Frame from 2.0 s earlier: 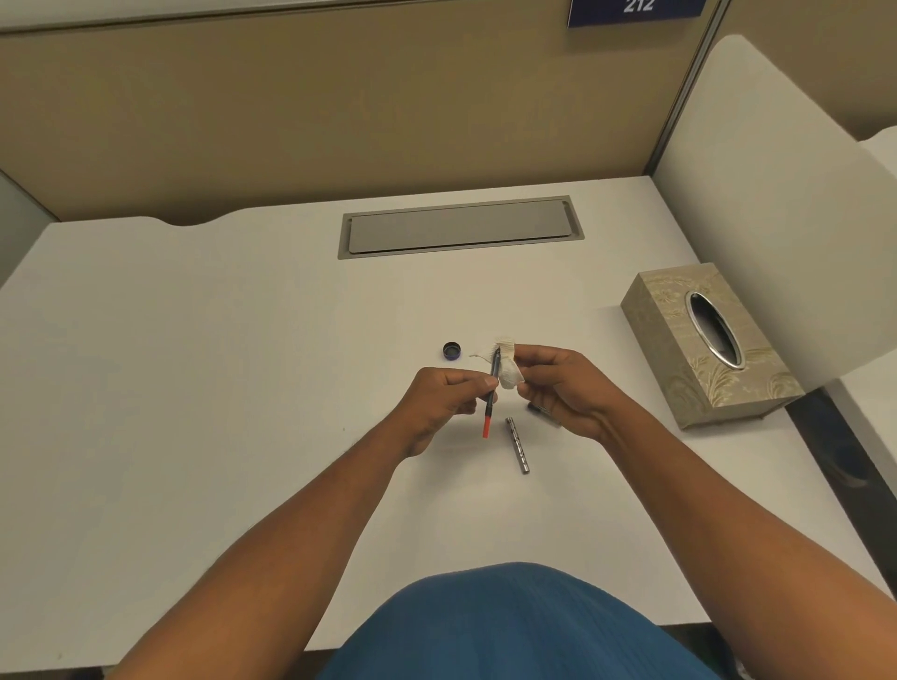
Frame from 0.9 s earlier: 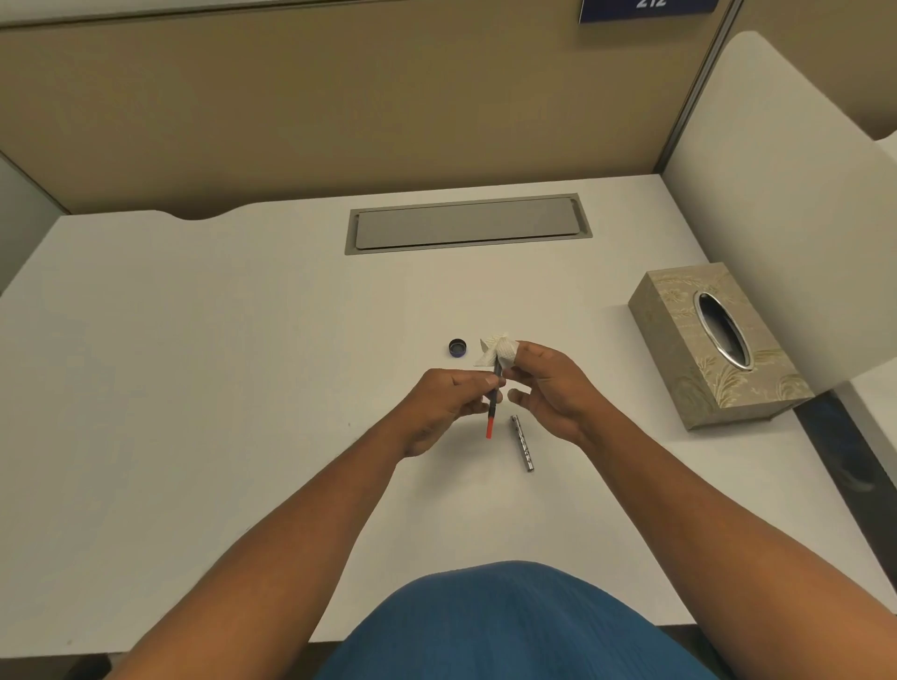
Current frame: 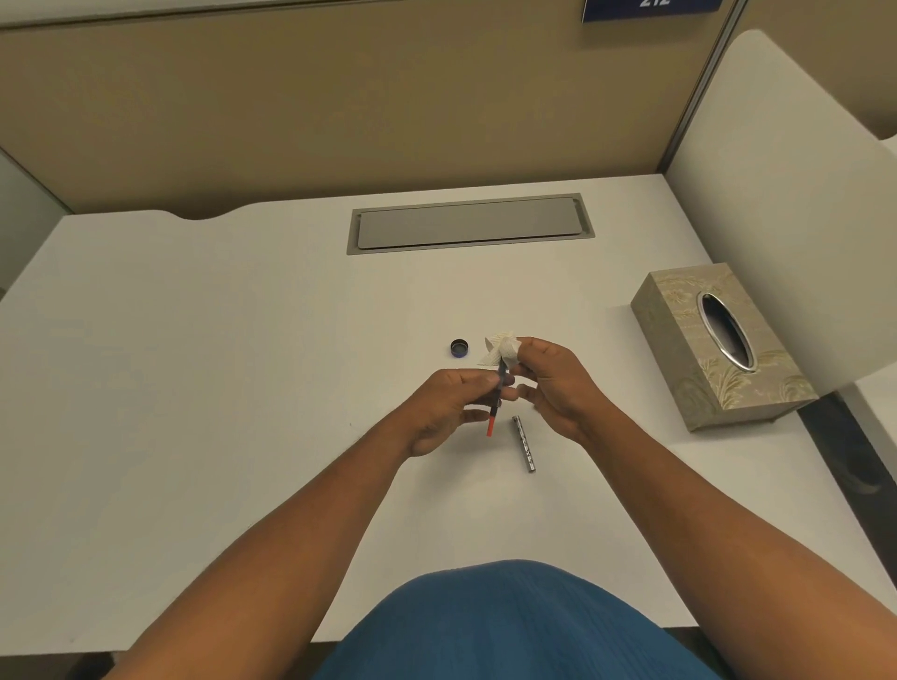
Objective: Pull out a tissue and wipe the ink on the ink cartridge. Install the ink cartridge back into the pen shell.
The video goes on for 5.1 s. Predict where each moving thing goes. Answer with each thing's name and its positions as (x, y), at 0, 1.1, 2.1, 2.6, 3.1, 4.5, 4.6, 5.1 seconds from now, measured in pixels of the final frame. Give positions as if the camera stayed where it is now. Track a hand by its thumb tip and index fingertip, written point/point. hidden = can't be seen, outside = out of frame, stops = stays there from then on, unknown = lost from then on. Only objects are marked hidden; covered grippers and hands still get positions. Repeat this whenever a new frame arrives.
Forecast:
crumpled white tissue: (502, 349) (511, 346) (520, 343) (493, 343) (486, 360) (420, 337) (415, 338) (425, 342)
black ink cartridge with nib and red end: (498, 394) (503, 394) (494, 398) (498, 404) (496, 410) (462, 358) stops
silver pen shell: (524, 444) (524, 444) (524, 444) (524, 444) (524, 444) (511, 406) (509, 404) (500, 394)
left hand: (496, 377)/(514, 381) (506, 376)/(514, 377) (506, 381)/(505, 386) (509, 390)/(512, 387) (505, 392)/(507, 393) (455, 338)/(454, 344) (451, 340)/(450, 343) (459, 341)/(456, 349)
right hand: (501, 342)/(491, 355) (516, 342)/(509, 351) (528, 343)/(521, 350) (503, 342)/(497, 350) (491, 344)/(480, 348) (516, 420)/(521, 423) (515, 419)/(520, 422) (510, 408)/(511, 410)

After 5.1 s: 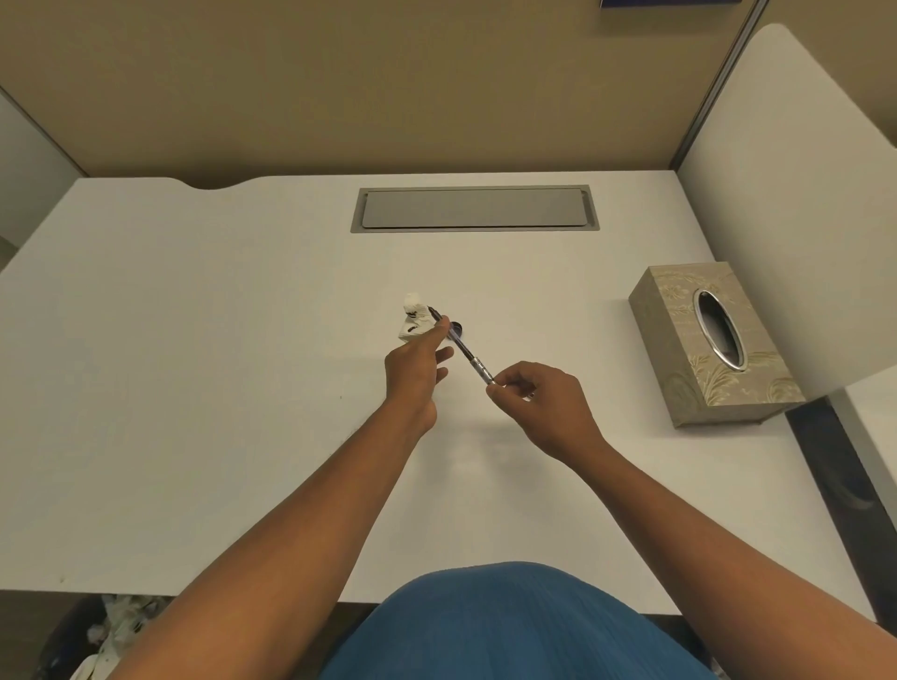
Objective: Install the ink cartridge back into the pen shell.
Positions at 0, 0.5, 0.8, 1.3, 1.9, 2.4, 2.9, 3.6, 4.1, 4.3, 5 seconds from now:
crumpled white tissue: (415, 318) (436, 316) (443, 317) (440, 321) (443, 322) (445, 321) (447, 321) (446, 327) (448, 325) (453, 328) (458, 325)
black ink cartridge with nib and red end: (453, 335) (466, 331) (469, 331) (466, 335) (469, 327) (465, 329) (465, 330) (464, 332) (464, 332) (468, 333) (474, 333)
left hand: (449, 320)/(446, 328) (471, 325)/(471, 330) (475, 328)/(475, 333) (472, 331)/(472, 335) (475, 335)/(475, 338) (481, 335)/(478, 341) (480, 336)/(478, 342) (480, 340)/(477, 344) (479, 341)/(476, 346) (485, 342)/(480, 348) (487, 339)/(484, 349)
right hand: (493, 388)/(495, 390) (501, 384)/(500, 388) (508, 374)/(502, 384) (502, 379)/(507, 378) (503, 380)/(502, 377) (507, 372)/(506, 377) (501, 380)/(506, 371) (514, 378)/(496, 376) (499, 380)/(491, 380) (496, 382)/(496, 384) (513, 377)/(494, 389)

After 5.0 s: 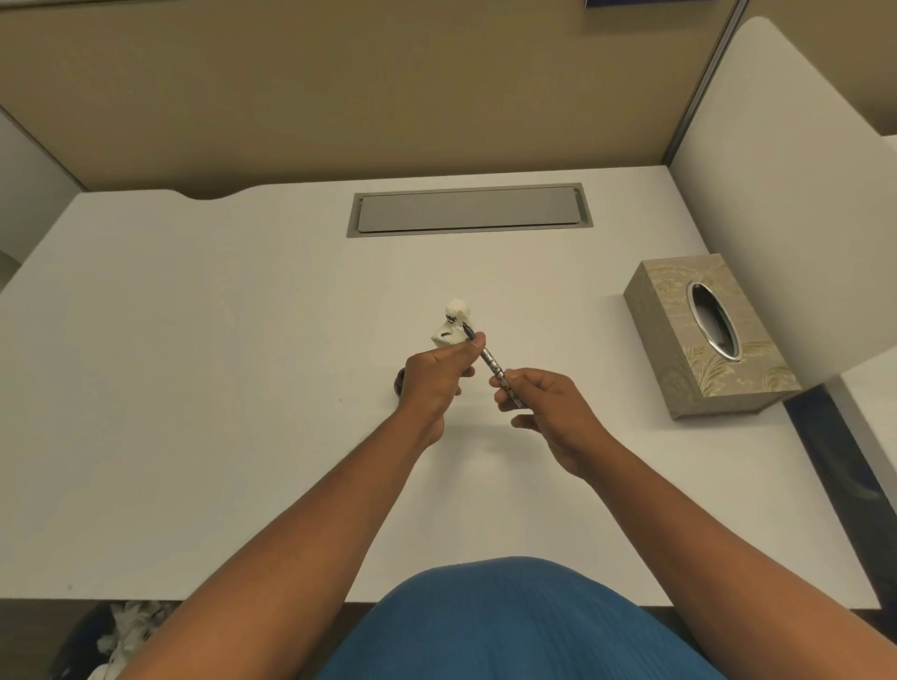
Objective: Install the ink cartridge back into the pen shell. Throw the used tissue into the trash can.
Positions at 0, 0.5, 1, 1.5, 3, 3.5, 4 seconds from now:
crumpled white tissue: (453, 324) (451, 337) (452, 344) (453, 344) (374, 408) (221, 499) outside
black ink cartridge with nib and red end: (469, 332) (495, 377) (501, 391) (502, 390) (499, 394) (499, 394) hidden
silver pen shell: (498, 372) (512, 413) (513, 422) (513, 421) (513, 423) (513, 423) hidden
left hand: (481, 337)/(480, 347) (479, 351)/(476, 354) (477, 358)/(474, 363) (478, 358)/(475, 364) (369, 438)/(386, 438) (146, 566)/(181, 552) outside
right hand: (508, 374)/(490, 386) (515, 418)/(515, 427) (514, 432)/(521, 435) (511, 429)/(522, 428) (390, 426)/(393, 428) (236, 502)/(241, 500) (19, 626)/(22, 627)

